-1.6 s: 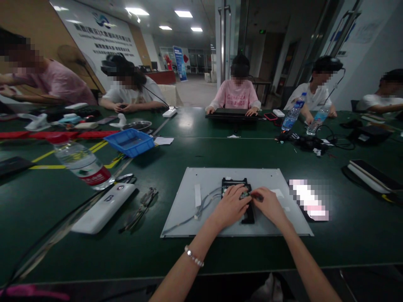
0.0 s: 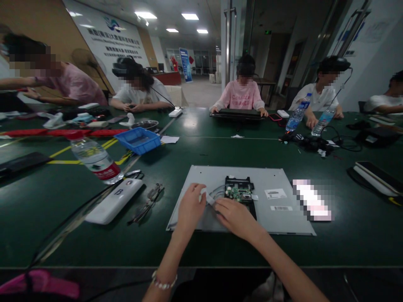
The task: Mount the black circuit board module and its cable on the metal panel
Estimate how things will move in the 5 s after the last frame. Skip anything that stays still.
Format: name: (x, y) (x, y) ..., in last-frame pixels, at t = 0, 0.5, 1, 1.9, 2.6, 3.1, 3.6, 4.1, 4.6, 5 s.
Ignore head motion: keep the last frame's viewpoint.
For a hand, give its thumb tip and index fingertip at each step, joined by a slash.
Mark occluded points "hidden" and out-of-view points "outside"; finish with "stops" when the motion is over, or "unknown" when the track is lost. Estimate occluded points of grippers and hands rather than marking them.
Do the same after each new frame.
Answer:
long white tape strip: (208, 199) (211, 202) (209, 203) (213, 193) (208, 190) (204, 188) stops
short white tape piece: (255, 197) (255, 197) (255, 197) (256, 193) (268, 193) stops
left hand: (205, 193)/(208, 187) (210, 203)/(211, 197) (211, 203)/(212, 195) (211, 204)/(215, 204) (213, 191)/(214, 191) (231, 177)/(232, 179) (237, 172)/(236, 173) (235, 205)/(236, 174) (234, 205)/(234, 173) (235, 206)/(232, 174)
right hand: (219, 216)/(213, 210) (217, 230)/(212, 215) (220, 231)/(214, 216) (264, 197)/(259, 194) (273, 197)/(267, 192) (271, 197)/(265, 194) (272, 196)/(265, 193) (271, 197)/(269, 192) (262, 186)/(259, 180) (234, 174)/(234, 174)

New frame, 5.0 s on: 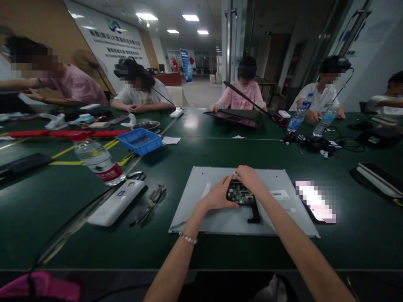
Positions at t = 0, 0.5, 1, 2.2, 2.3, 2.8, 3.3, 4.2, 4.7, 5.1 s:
short white tape piece: (269, 194) (269, 194) (269, 194) (270, 195) (268, 197) (267, 195) (257, 195) (258, 196) (257, 195) (273, 197)
small white tape square: (235, 175) (261, 173) stops
right hand: (237, 175)/(236, 175) (261, 174)/(261, 177) (275, 187)/(271, 181) (269, 197)/(266, 194) (266, 200)/(266, 196) (268, 197)/(265, 198) (258, 200)/(256, 201) (263, 199)/(258, 195) (262, 202)/(257, 199) (280, 200)/(274, 196)

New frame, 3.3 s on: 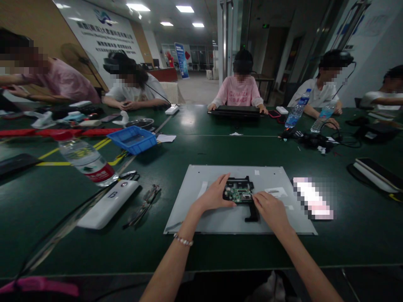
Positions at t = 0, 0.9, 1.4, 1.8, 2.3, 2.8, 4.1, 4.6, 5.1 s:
short white tape piece: (254, 194) (256, 195) (254, 194) (271, 195) (270, 194) (268, 191) (269, 195) hidden hidden
small white tape square: (257, 173) (257, 173) (257, 173) (257, 173) (257, 173) (257, 173) (255, 171) (243, 175) (242, 176)
right hand: (256, 199)/(253, 200) (260, 198)/(255, 194) (260, 201)/(254, 198) (277, 199)/(271, 194) (274, 199)/(271, 191) (272, 198)/(269, 194) (257, 172)/(256, 174) (245, 179)/(243, 182) (244, 179)/(244, 182)

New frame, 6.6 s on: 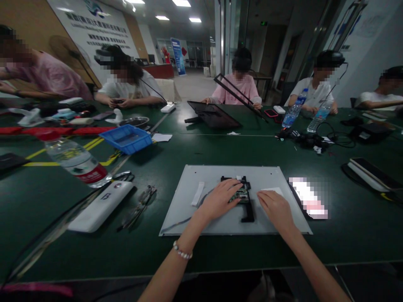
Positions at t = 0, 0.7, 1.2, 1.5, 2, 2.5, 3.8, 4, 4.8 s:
long white tape strip: (198, 194) (198, 194) (198, 194) (198, 194) (199, 196) (200, 197) (207, 203) (208, 204) (205, 198)
short white tape piece: (259, 194) (252, 195) stops
left hand: (239, 200)/(245, 187) (247, 207)/(254, 201) (246, 206)/(254, 198) (247, 206)/(254, 200) (207, 185)/(214, 176) (200, 187)/(203, 186) (205, 207)/(208, 197) (206, 208)/(208, 195) (210, 218)/(214, 210)
right hand: (262, 199)/(257, 195) (257, 203)/(251, 201) (257, 201)/(251, 199) (257, 203)/(250, 200) (262, 202)/(255, 198) (261, 203)/(254, 198) (212, 230)/(209, 219) (212, 232)/(210, 223) (257, 203)/(252, 196)

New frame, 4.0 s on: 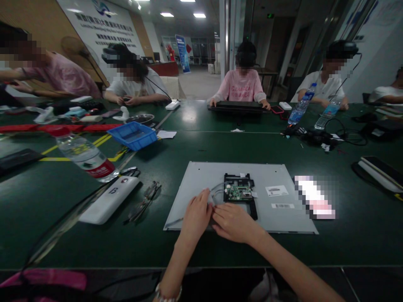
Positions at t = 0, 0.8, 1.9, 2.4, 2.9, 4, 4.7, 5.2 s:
long white tape strip: (210, 200) (208, 194) (202, 186) stops
small white tape square: (242, 175) (242, 175) (242, 175) (242, 174) (250, 170) (231, 171) stops
left hand: (209, 203)/(211, 191) (213, 214)/(217, 206) (208, 200)/(209, 194) (234, 184)/(230, 166) (236, 189)/(230, 168) (235, 200)/(229, 169) stops
right hand: (214, 228)/(213, 218) (260, 200)/(255, 193) (257, 183)/(251, 176) (245, 173)/(242, 175) (254, 172)/(250, 171) (237, 173)/(234, 174) stops

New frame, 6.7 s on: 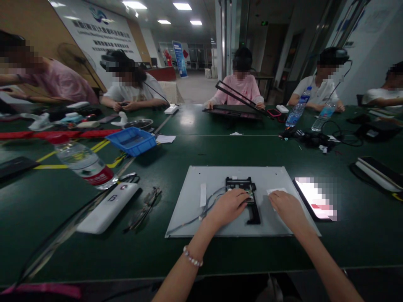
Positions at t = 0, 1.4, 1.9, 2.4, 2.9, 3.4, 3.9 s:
long white tape strip: (203, 195) (203, 195) (204, 196) (204, 197) (212, 208) (214, 209) (209, 203)
short white tape piece: (269, 195) (256, 196) (258, 198) stops
left hand: (246, 204)/(251, 198) (252, 206)/(257, 199) (226, 189)/(230, 181) (203, 190)/(207, 186) (205, 195)/(208, 195) (212, 213)/(216, 205) (211, 213)/(214, 202)
right hand: (272, 199)/(272, 202) (263, 208)/(255, 198) (267, 206)/(260, 197) (267, 208)/(259, 200) (243, 213)/(232, 202) (220, 231)/(212, 217) (219, 235)/(213, 217)

